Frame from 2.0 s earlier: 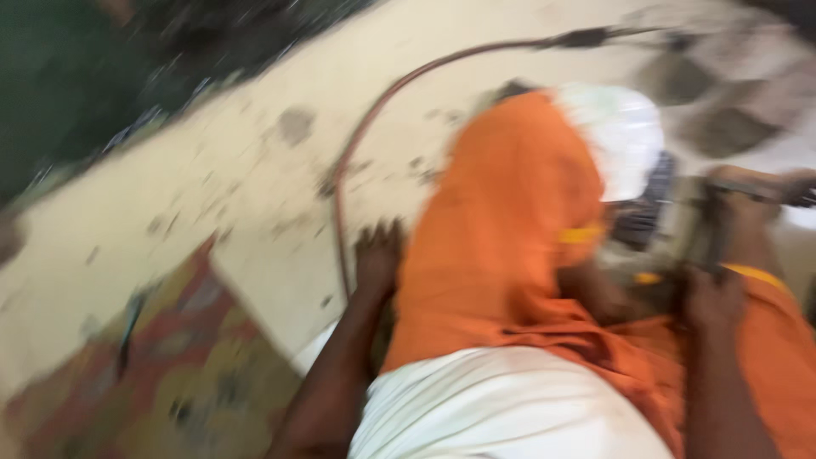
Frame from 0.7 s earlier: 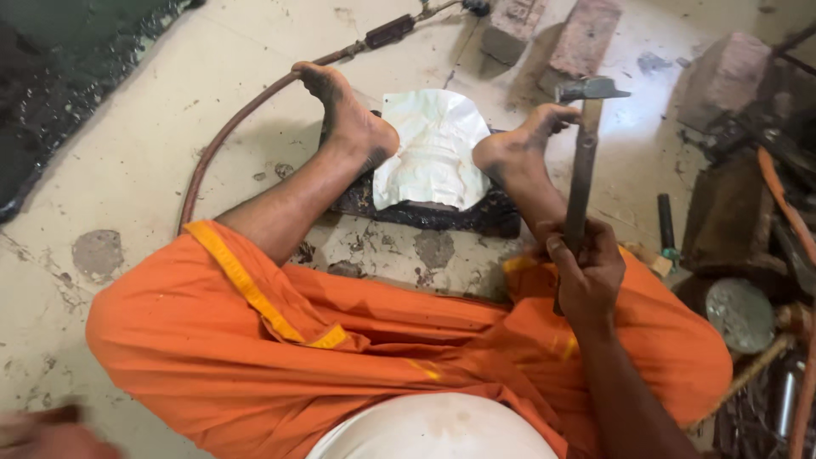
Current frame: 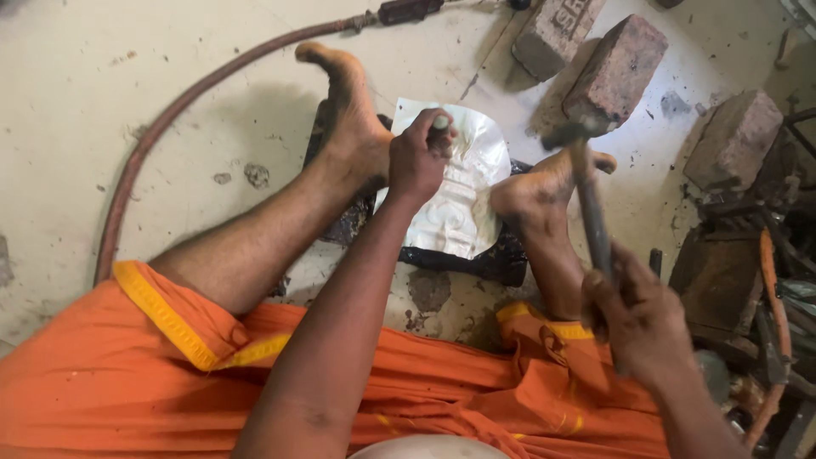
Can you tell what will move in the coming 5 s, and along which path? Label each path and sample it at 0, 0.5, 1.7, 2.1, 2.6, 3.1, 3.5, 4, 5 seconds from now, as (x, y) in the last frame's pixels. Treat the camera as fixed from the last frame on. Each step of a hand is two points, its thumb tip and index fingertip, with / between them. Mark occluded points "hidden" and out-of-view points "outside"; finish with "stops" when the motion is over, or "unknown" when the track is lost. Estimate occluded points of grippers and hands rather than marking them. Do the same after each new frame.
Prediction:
hammer with dark handle: (590, 210) (701, 89) (711, 203) (732, 255) (542, 242) (543, 231) (593, 225) (666, 288) (686, 285)
short metal punch: (440, 130) (451, 154) (464, 155) (462, 159) (475, 164) (474, 160) (480, 157) (480, 160) (473, 165)
left hand: (443, 133)/(445, 119) (450, 162)/(458, 142) (463, 164)/(473, 147) (469, 165)/(476, 148) (483, 168)/(479, 165) (473, 175)/(478, 157) (476, 179)/(482, 158) (474, 179)/(484, 159) (463, 177)/(476, 160)
right hand: (587, 269)/(589, 244) (651, 205)/(668, 148) (594, 254)/(618, 202) (596, 258)/(618, 217) (555, 295)/(559, 283) (537, 297)/(542, 277) (574, 278)/(577, 257) (584, 285)/(592, 263) (595, 287)/(607, 264)

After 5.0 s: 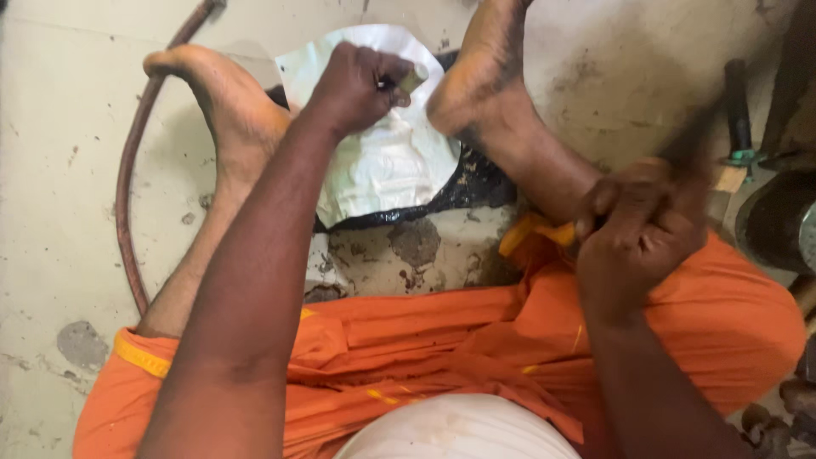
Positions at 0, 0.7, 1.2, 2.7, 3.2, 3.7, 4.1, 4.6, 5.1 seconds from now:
hammer with dark handle: (708, 121) (646, 82) (602, 106) outside (440, 22) (382, 58) (362, 61) outside outside
short metal punch: (411, 80) (374, 80) (357, 81) (330, 88) (321, 87) (323, 93) (321, 92) (332, 92) (327, 88)
left hand: (406, 100)/(411, 74) (388, 89)/(389, 71) (367, 91)/(364, 63) (342, 88)/(267, 46) (333, 93)/(240, 64) (335, 98)/(252, 52) (336, 93)/(252, 53) (342, 105)/(269, 55) (345, 102)/(269, 43)
right hand: (573, 174)/(587, 136) (562, 184)/(559, 159) (458, 166)/(453, 133) (450, 58)/(454, 14) (462, 85)/(468, 46) (473, 90)/(479, 53) (447, 111)/(431, 57) (451, 92)/(441, 46) (430, 67)/(430, 9)

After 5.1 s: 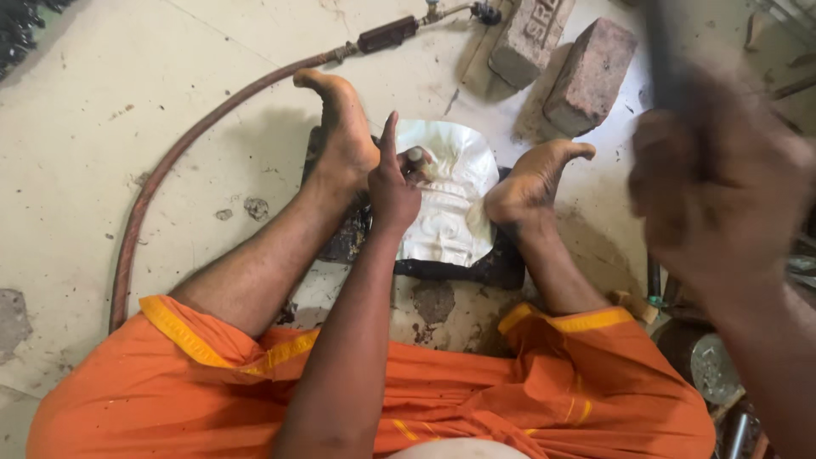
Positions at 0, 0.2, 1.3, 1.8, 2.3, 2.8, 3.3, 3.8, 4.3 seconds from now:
hammer with dark handle: (663, 51) (503, 138) (572, 183) (525, 208) (540, 192) (537, 207) (694, 232) (554, 248) (516, 206)
short metal punch: (414, 161) (417, 161) (439, 164) (454, 169) (436, 153) (457, 165) (464, 168) (465, 170) (376, 197)
left hand: (417, 174)/(392, 114) (416, 175)/(389, 114) (433, 170)/(445, 143) (455, 174)/(463, 157) (441, 160)/(451, 145) (454, 172)/(468, 159) (459, 178)/(467, 158) (457, 184)/(465, 167) (393, 199)/(363, 177)
right hand: (536, 181)/(542, 147) (544, 215)/(543, 185) (566, 254)/(582, 214) (560, 257)/(563, 226) (561, 257)/(566, 221) (552, 262)/(552, 239) (607, 258)/(604, 237) (581, 260)/(581, 234) (531, 273)/(540, 233)

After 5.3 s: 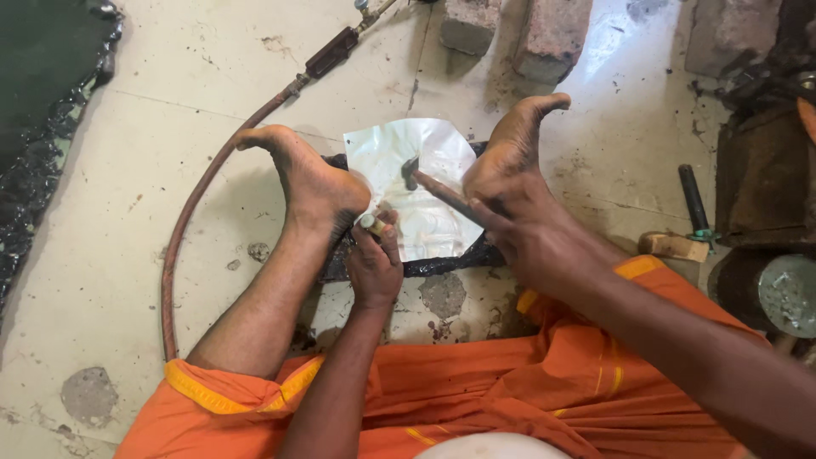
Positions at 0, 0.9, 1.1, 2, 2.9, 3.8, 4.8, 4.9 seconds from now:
hammer with dark handle: (451, 198) (476, 191) (520, 140) (476, 213) (486, 185) (529, 210) (519, 215) (520, 209)
short metal punch: (375, 224) (372, 226) (372, 227) (366, 226) (364, 225) (449, 170) (451, 184) (453, 183)
left hand: (386, 225)/(378, 218) (386, 228)/(370, 220) (385, 229)/(376, 222) (380, 226)/(368, 222) (380, 227)/(370, 219) (457, 180)/(458, 168) (453, 194)/(461, 178) (455, 193)/(465, 176)
right hand: (503, 210)/(485, 171) (517, 216)/(509, 183) (535, 205)/(526, 173) (504, 233)/(504, 204) (505, 232)/(499, 216) (537, 274)/(544, 237) (538, 259)/(546, 231) (544, 258)/(553, 226)

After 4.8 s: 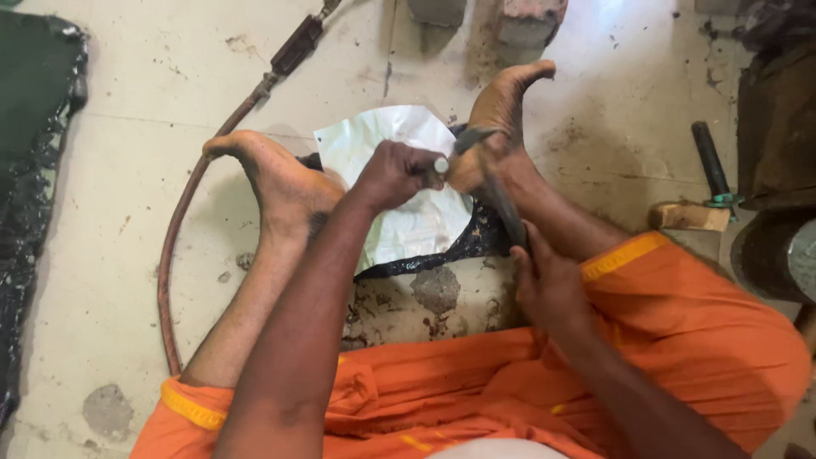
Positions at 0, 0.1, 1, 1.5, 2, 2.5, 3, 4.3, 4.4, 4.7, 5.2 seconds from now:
hammer with dark handle: (502, 198) (501, 192) (516, 193) (599, 157) (589, 152) (499, 218) (548, 192) (408, 151) (409, 94) (377, 170) (401, 107)
short metal punch: (435, 170) (435, 168) (413, 140) (417, 148) (432, 156) (442, 165) (367, 203) (347, 150) (356, 149) (357, 155) (337, 162)
left hand: (437, 180)/(444, 162) (439, 179)/(448, 160) (423, 153)/(421, 136) (425, 154)/(424, 138) (429, 168)/(434, 148) (437, 181)/(446, 161) (384, 215)/(357, 195) (364, 152)/(349, 133) (374, 152)/(354, 125) (374, 156)/(321, 122) (356, 151)/(287, 129)
right hand: (527, 244)/(534, 212) (530, 244)/(538, 208) (534, 261)/(541, 224) (567, 236)/(567, 199) (566, 241)/(568, 205) (533, 254)/(539, 221) (545, 271)/(543, 238) (470, 195)/(463, 151) (487, 168)/(480, 124) (429, 187)/(415, 129) (478, 161)/(468, 124)

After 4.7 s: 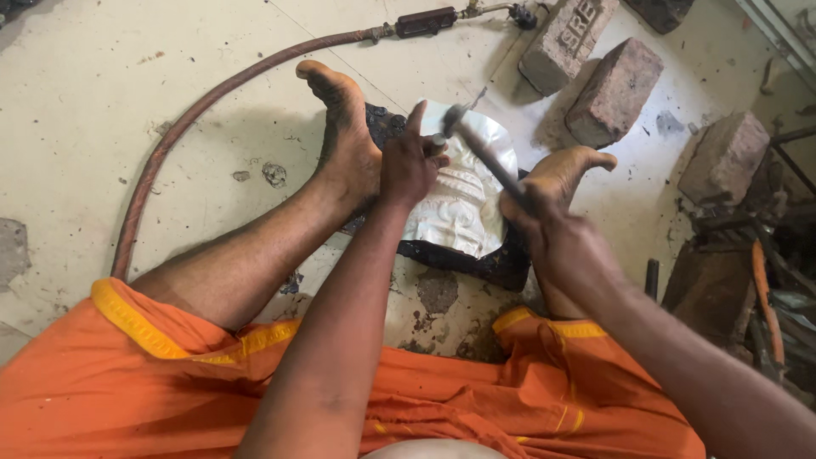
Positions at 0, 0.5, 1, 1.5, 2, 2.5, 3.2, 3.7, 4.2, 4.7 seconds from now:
hammer with dark handle: (497, 170) (536, 134) (562, 120) (703, 84) (521, 151) (568, 144) (522, 159) (574, 137) (514, 111) (521, 123)
short metal punch: (433, 145) (426, 141) (439, 145) (428, 147) (423, 149) (443, 139) (442, 148) (422, 133) (442, 143) (437, 137)
left hand: (445, 154)/(425, 100) (439, 142)/(413, 88) (450, 151)/(434, 90) (437, 163)/(417, 91) (428, 167)/(405, 96) (460, 149)/(435, 98) (416, 131)/(331, 62) (367, 87)/(390, 80) (441, 144)/(409, 82) (309, 68)/(337, 61)
right hand: (538, 206)/(552, 158) (576, 208)/(578, 177) (583, 185)/(594, 145) (618, 178)/(625, 146) (552, 223)/(574, 177) (607, 223)/(615, 182) (569, 201)/(572, 161) (576, 211)/(583, 175) (565, 177)/(564, 134) (568, 176)/(575, 134)

